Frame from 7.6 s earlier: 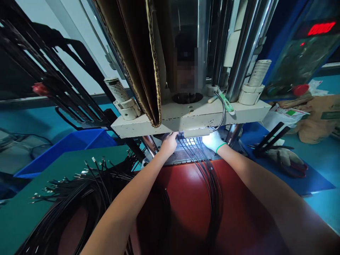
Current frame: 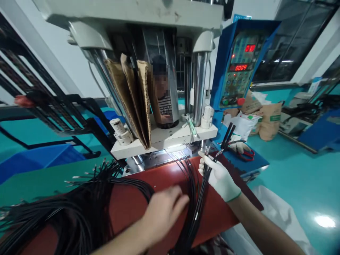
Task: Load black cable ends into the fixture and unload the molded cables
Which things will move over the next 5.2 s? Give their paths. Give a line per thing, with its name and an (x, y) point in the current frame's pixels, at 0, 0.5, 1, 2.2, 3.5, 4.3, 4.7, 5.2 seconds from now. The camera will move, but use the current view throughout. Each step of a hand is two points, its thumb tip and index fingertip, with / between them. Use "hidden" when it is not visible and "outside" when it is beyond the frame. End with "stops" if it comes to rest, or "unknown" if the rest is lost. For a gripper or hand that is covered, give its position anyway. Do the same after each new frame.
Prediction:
bunch of black cables with metal terminals: (203, 188) (201, 201) (193, 211) (183, 225) (184, 220) (191, 216) (192, 219) (187, 219)
slotted metal fixture bar: (158, 164) (165, 162) (164, 188) (169, 180) (166, 181) (168, 181) stops
left hand: (185, 198)/(181, 199) (162, 165)/(163, 165) (168, 181)/(169, 193) (173, 173)/(170, 184) (172, 173)/(171, 186) (174, 176)/(171, 186) (173, 175)/(170, 186) (174, 176)/(173, 188)
right hand: (205, 157)/(203, 156) (190, 176)/(186, 179) (185, 183)/(183, 189) (169, 206)/(172, 212) (170, 201)/(173, 206) (185, 195)/(186, 191) (185, 195)/(188, 199) (173, 196)/(182, 206)

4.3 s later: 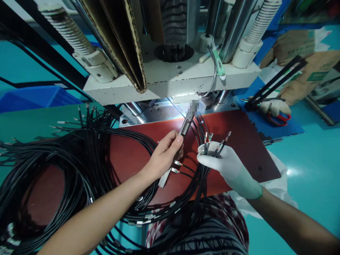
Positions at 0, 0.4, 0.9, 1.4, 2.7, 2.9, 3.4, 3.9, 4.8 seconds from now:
bunch of black cables with metal terminals: (203, 181) (204, 184) (201, 187) (201, 189) (200, 182) (200, 180) (203, 183) (201, 182) (200, 181)
left hand: (184, 136)/(179, 147) (184, 135)/(178, 147) (185, 136)/(183, 150) (186, 139)/(180, 150) (185, 138)/(177, 149) (181, 134)/(176, 145) (183, 137)/(179, 148) (187, 142)/(180, 152) (184, 139)/(176, 149)
right hand: (197, 158)/(198, 153) (197, 158)/(200, 163) (182, 160)/(194, 172) (182, 159)/(192, 170) (189, 154)/(191, 155) (197, 152)/(201, 150) (203, 139)/(195, 151) (188, 151)/(197, 163) (197, 154)/(197, 144)

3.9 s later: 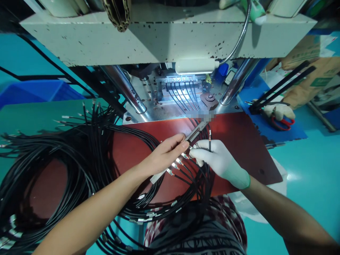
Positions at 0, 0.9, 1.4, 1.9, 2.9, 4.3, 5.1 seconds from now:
bunch of black cables with metal terminals: (205, 183) (204, 182) (207, 183) (204, 184) (200, 181) (198, 181) (190, 190)
right hand: (192, 151)/(200, 164) (200, 155)/(201, 145) (198, 147)/(202, 157) (194, 146)/(196, 154) (197, 141)/(204, 155) (201, 141)/(206, 153) (189, 158)/(190, 157)

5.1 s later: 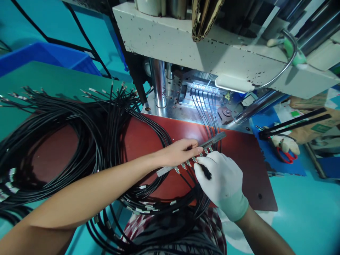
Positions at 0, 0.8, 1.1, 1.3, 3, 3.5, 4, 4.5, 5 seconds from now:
bunch of black cables with molded ends: (212, 130) (212, 130) (212, 130) (212, 130) (212, 148) (210, 138) (210, 161) (201, 182) (156, 185)
bunch of black cables with metal terminals: (201, 193) (202, 194) (201, 194) (202, 194) (213, 174) stops
slotted metal fixture bar: (192, 153) (192, 153) (193, 154) (192, 154) (213, 147) stops
slotted metal fixture bar: (204, 88) (204, 88) (204, 88) (204, 88) hidden hidden (203, 94) (199, 108) (194, 119)
left hand: (204, 149)/(192, 154) (204, 149)/(192, 155) (205, 149)/(193, 155) (204, 149)/(193, 155) (211, 119)/(214, 122) (212, 116)/(214, 120) (208, 137)/(215, 145) (198, 152)/(205, 161) (136, 139)/(141, 148)
right hand: (200, 163)/(199, 162) (196, 167)/(197, 163) (194, 166)/(194, 169) (201, 161)/(200, 161) unknown

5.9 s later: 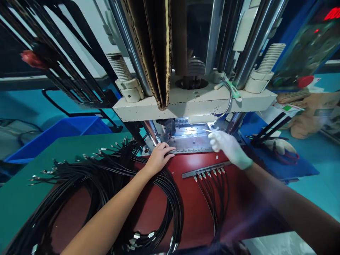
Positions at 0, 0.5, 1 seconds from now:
slotted metal fixture bar: (207, 169) (207, 169) (215, 166)
thin plastic sprue scrap: (209, 132) (313, 209) hidden
left hand: (173, 154)/(175, 149) (174, 155)/(174, 151) (203, 169)/(202, 164)
right hand: (213, 132)/(206, 138) (306, 207)/(307, 198) unknown

